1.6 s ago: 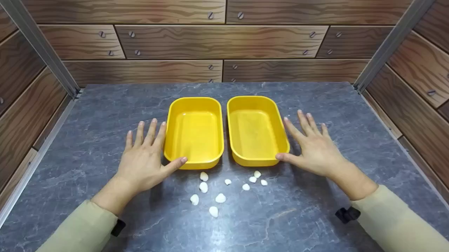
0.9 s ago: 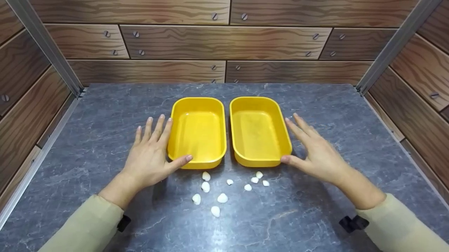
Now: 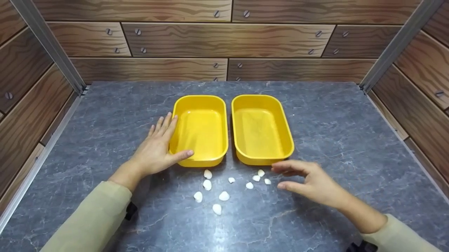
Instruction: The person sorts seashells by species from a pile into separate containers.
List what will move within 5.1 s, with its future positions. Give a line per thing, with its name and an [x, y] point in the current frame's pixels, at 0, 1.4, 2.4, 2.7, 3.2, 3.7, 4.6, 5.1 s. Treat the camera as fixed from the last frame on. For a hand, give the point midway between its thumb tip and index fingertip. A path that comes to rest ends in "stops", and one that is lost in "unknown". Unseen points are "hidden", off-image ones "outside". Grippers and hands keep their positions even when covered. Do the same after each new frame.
small white seashell: [267, 181] [268, 182] [270, 187] [267, 182] [238, 139] [206, 122] [190, 152] [190, 152]
right hand: [280, 178] [271, 185] [272, 186] [270, 181] [242, 141] [211, 123] [234, 116] [270, 162]

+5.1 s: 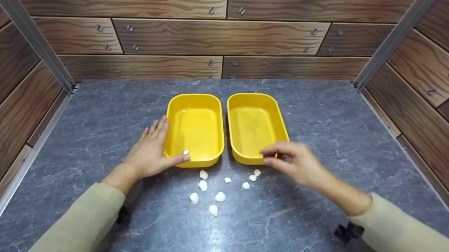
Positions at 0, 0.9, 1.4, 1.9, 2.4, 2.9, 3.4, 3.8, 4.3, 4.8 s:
small white seashell: [257, 172] [257, 172] [260, 180] [261, 182] [262, 184] [263, 184] [265, 183] [263, 180] [251, 158] [227, 132]
right hand: [266, 161] [265, 178] [264, 181] [265, 182] [267, 184] [267, 185] [269, 184] [268, 181] [256, 161] [234, 135]

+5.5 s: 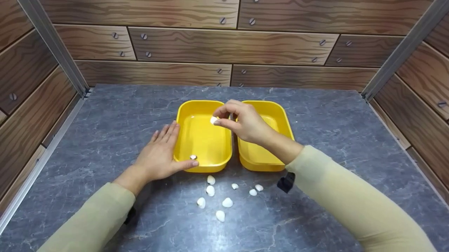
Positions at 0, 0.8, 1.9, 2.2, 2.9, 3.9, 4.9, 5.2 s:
small white seashell: [214, 120] [206, 120] [208, 145] stops
right hand: [221, 124] [212, 123] [220, 115] [238, 124] [268, 170] [265, 192] stops

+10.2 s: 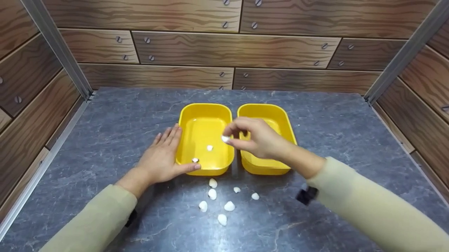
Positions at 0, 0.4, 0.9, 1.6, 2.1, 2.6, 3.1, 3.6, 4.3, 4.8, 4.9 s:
small white seashell: [225, 139] [206, 129] [199, 142] stops
right hand: [232, 143] [213, 133] [213, 127] [253, 177] [262, 201] stops

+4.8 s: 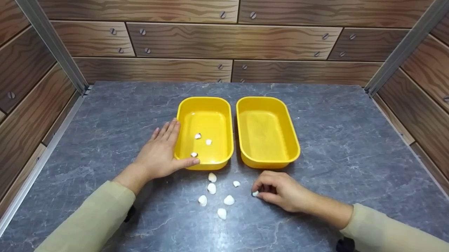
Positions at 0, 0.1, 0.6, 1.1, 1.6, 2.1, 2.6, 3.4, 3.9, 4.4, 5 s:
small white seashell: [255, 194] [255, 194] [256, 194] [254, 186] [228, 129] [214, 120] [210, 121] [207, 135] stops
right hand: [261, 194] [261, 195] [261, 196] [259, 187] [234, 135] [220, 124] [217, 125] [221, 127] [239, 167] [245, 193] [244, 188]

